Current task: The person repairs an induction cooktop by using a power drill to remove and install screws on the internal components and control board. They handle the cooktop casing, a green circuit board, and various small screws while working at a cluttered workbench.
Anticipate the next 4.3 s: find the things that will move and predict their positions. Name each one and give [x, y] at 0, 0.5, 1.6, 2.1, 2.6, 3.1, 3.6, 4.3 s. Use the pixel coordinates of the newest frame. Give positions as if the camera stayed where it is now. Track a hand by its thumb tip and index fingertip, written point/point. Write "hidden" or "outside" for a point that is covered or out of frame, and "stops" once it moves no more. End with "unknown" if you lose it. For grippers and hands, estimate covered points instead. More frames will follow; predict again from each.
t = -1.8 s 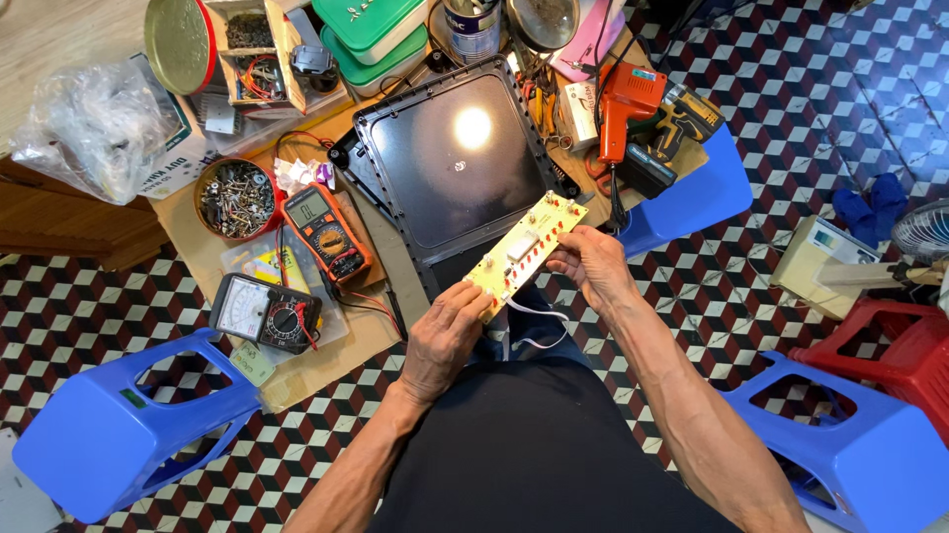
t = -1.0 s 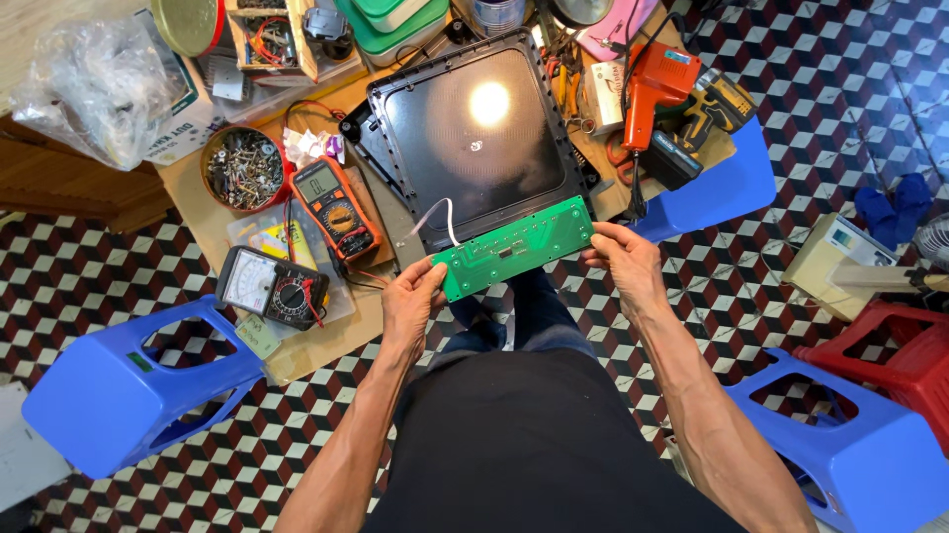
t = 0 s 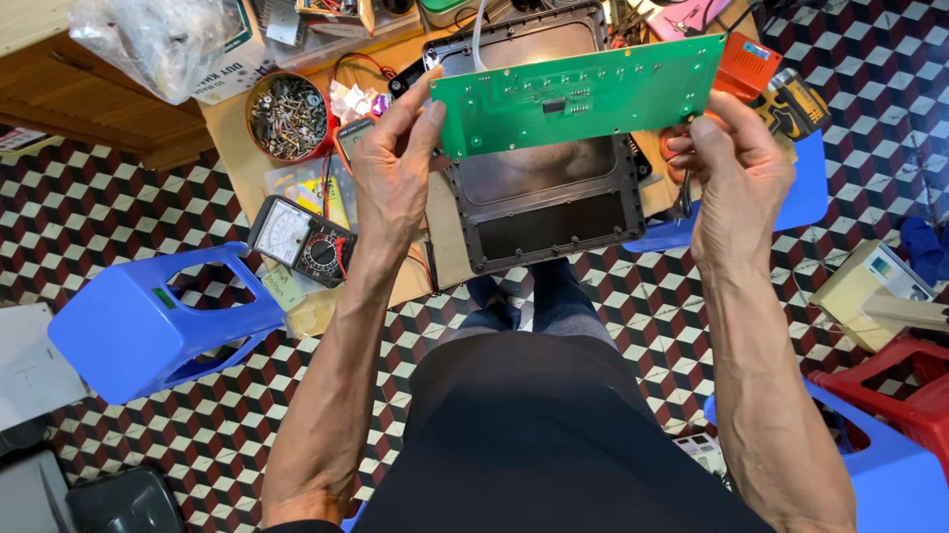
green circuit board: [575, 98] [547, 179] [548, 235] [548, 224] stops
left hand: [437, 115]/[433, 78] [460, 199]/[454, 176] [483, 259]/[471, 231] [488, 246]/[472, 217] [495, 262]/[470, 211] [490, 265]/[476, 212] [491, 263]/[480, 219] [490, 262]/[480, 218]
right hand: [701, 128]/[699, 99] [635, 185]/[633, 165] [614, 242]/[621, 227] [612, 231]/[619, 215] [613, 227]/[623, 210] [638, 234]/[653, 216] [632, 237]/[639, 219] [622, 236]/[621, 226]

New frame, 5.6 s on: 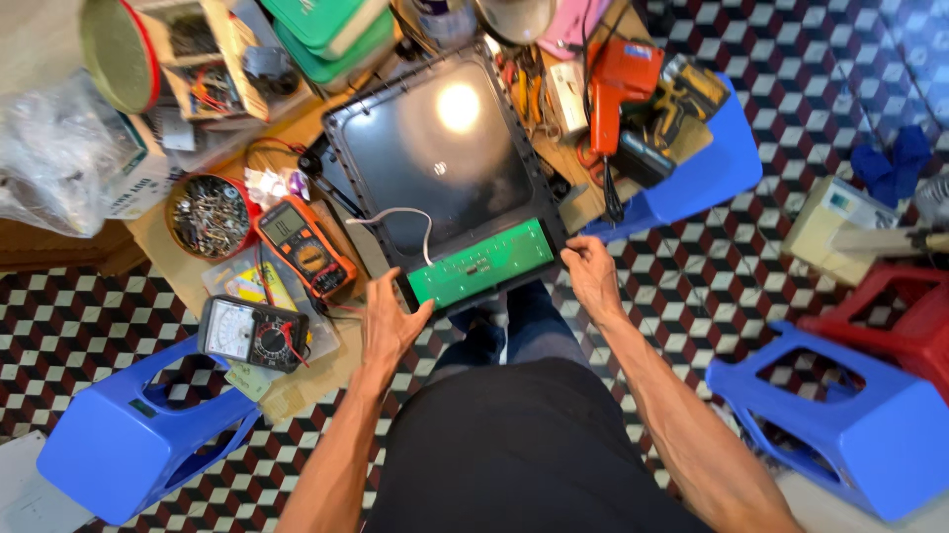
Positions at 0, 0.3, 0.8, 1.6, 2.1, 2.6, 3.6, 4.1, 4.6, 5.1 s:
green circuit board: [480, 264] [487, 278] [493, 301] [512, 256] [504, 251] [523, 229] stops
black cooktop casing: [445, 181] [452, 191] [450, 214] [431, 206] [421, 202] [430, 204] stops
yellow and black cordless drill: [684, 98] [684, 98] [684, 98] [684, 98] [684, 98] [684, 98] [717, 142] [863, 223] [715, 285] [691, 256]
small silver screw: hidden hidden hidden hidden hidden hidden hidden hidden [521, 249] [548, 207]
left hand: [429, 305]/[394, 272] [399, 277]/[397, 278] [379, 293]/[422, 301] [425, 302]/[445, 310] [348, 68]/[333, 56] [339, 5]/outside [554, 238]/[554, 236] [545, 203]/[552, 197] [507, 249]/[516, 245] [537, 210]/[552, 208]
right hand: [565, 251]/[569, 242] [562, 240]/[571, 227] [573, 228]/[579, 256] [534, 157]/[552, 155] [534, 170]/[553, 145] [526, 163]/[549, 143] [677, 170]/[685, 167] [802, 242]/[795, 225] [689, 323]/[679, 293] [665, 300]/[659, 269]

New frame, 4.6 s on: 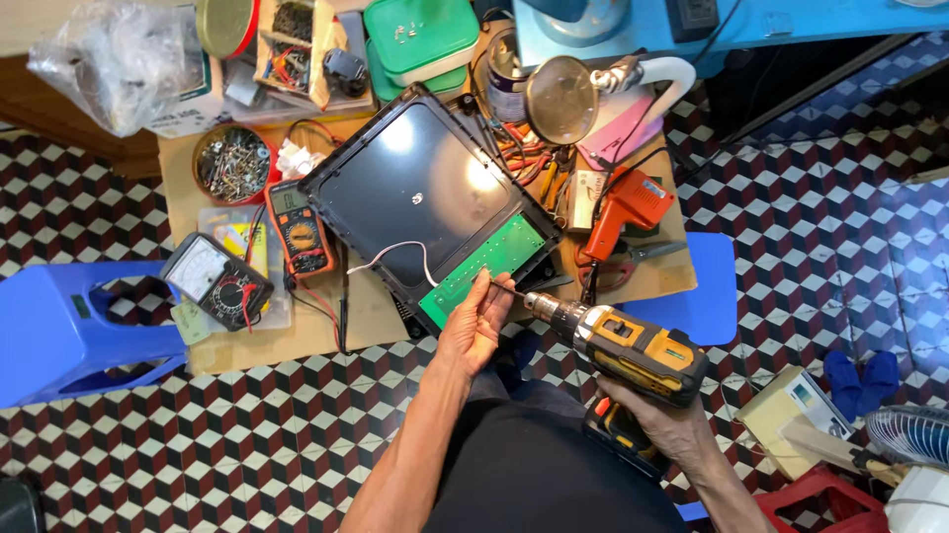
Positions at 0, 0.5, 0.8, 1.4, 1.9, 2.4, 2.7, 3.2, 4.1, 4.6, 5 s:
yellow and black cordless drill: [635, 360] [625, 332] [648, 308] [641, 301] [635, 301] [627, 291] [629, 294] [622, 290] [577, 243] [584, 250] [573, 243]
small silver screw: [492, 281] [528, 255] [508, 233] [523, 239] [522, 240] [520, 239] [521, 240] [521, 241] [522, 243] [522, 242] hidden
left hand: [481, 277]/[490, 277] [517, 254]/[531, 259] [509, 235]/[508, 235] [522, 242]/[517, 238] [519, 242]/[515, 244] stops
right hand: [607, 389]/[608, 363] [593, 362]/[597, 334] [612, 325]/[618, 310] [608, 322]/[615, 310] [604, 326]/[612, 311] [598, 314]/[606, 298] [599, 317]/[608, 300] [595, 315]/[604, 292] [567, 275]/[586, 230] [581, 276]/[591, 258] [575, 268]/[582, 217]

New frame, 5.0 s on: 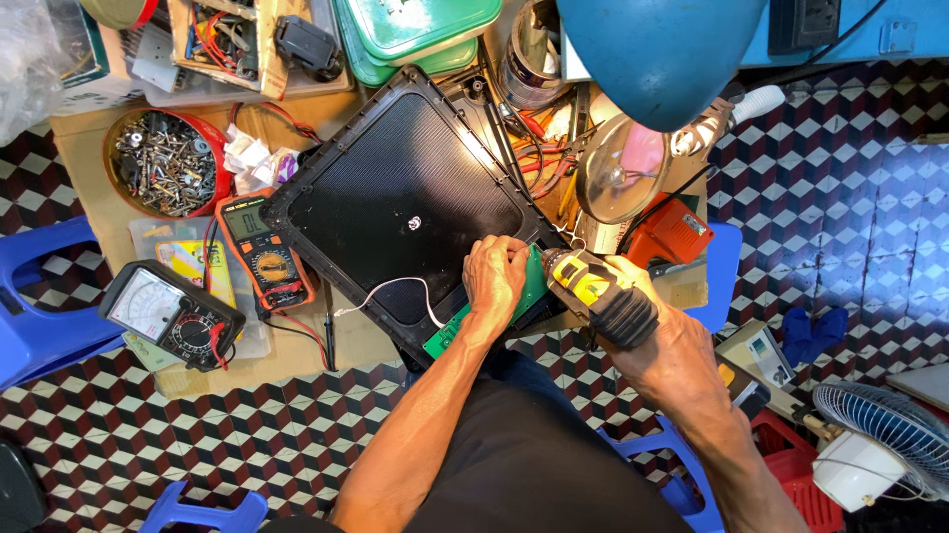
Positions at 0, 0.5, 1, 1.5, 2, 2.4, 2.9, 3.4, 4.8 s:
yellow and black cordless drill: [601, 298] [603, 275] [595, 294] [575, 292] [613, 319] [611, 384] [616, 444] [548, 513] [543, 446]
small silver screw: hidden hidden hidden hidden hidden [427, 296] [432, 336] [430, 325] [457, 323]
left hand: [526, 250]/[522, 252] [524, 240]/[522, 243] [391, 74]/[377, 60] [395, 6]/outside [404, 127]/[400, 118] [417, 306]/[425, 301] [421, 333]/[435, 328] [417, 321]/[432, 318] [450, 324]/[454, 323]
right hand: [601, 333]/[613, 264] [593, 304]/[611, 262] [599, 345]/[578, 320] [545, 325]/[555, 290] [579, 352]/[584, 319] [581, 421]/[582, 386] [576, 475]/[583, 440] [512, 517]/[526, 490] [514, 475]/[522, 455]

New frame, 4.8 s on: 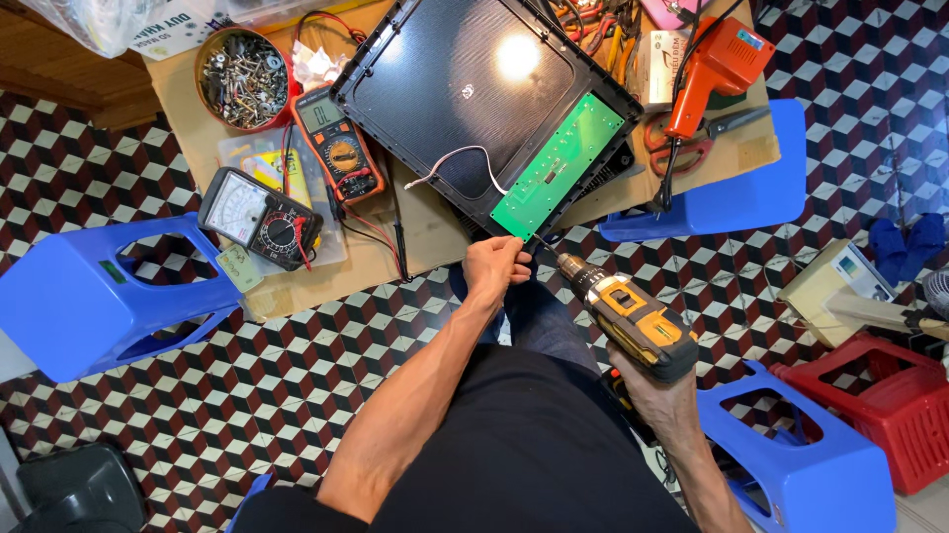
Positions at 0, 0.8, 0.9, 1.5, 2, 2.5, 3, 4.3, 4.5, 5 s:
yellow and black cordless drill: [636, 323] [640, 319] [641, 319] [640, 314] [641, 311] [641, 304] [639, 307] [597, 251] [594, 253] [537, 217]
right hand: [609, 356]/[615, 339] [612, 350]/[617, 335] [613, 348]/[618, 334] [611, 347]/[617, 323] [612, 342]/[618, 318] [611, 339]/[617, 315] [616, 343]/[621, 316] [579, 290]/[584, 268] [578, 289]/[580, 270] [543, 245]/[552, 211]

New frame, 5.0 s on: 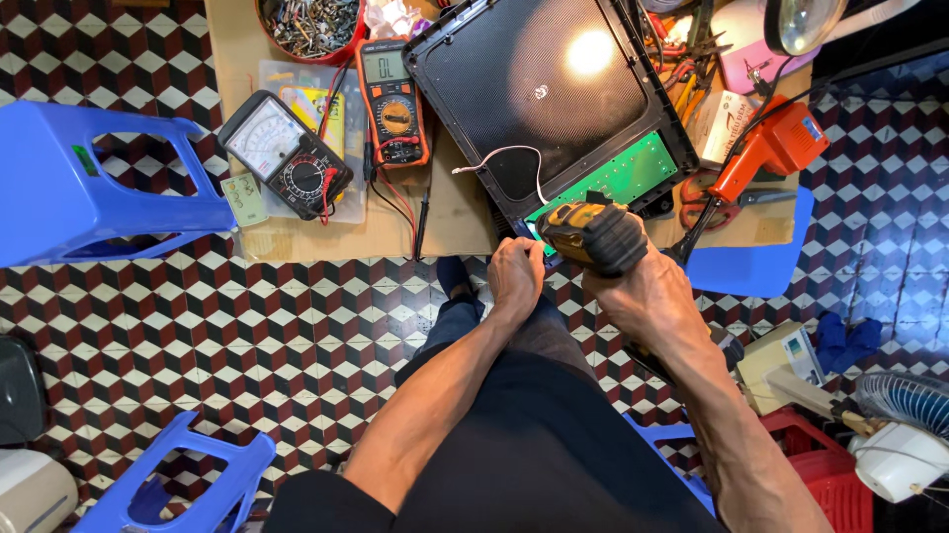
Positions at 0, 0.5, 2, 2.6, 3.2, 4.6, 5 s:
yellow and black cordless drill: [595, 240] [589, 238] [664, 219] [666, 229] [679, 323] [622, 402] [651, 390]
small silver screw: hidden hidden hidden hidden hidden [599, 244] [632, 243]
left hand: [539, 243]/[534, 248] [541, 245]/[536, 249] outside outside outside [608, 230]/[600, 247] [629, 238]/[629, 249]
right hand: [595, 269]/[609, 238] [585, 270]/[605, 247] [626, 246]/[658, 211] [619, 228]/[637, 212] [629, 317]/[642, 309] [589, 412]/[640, 382] [623, 388]/[657, 370]

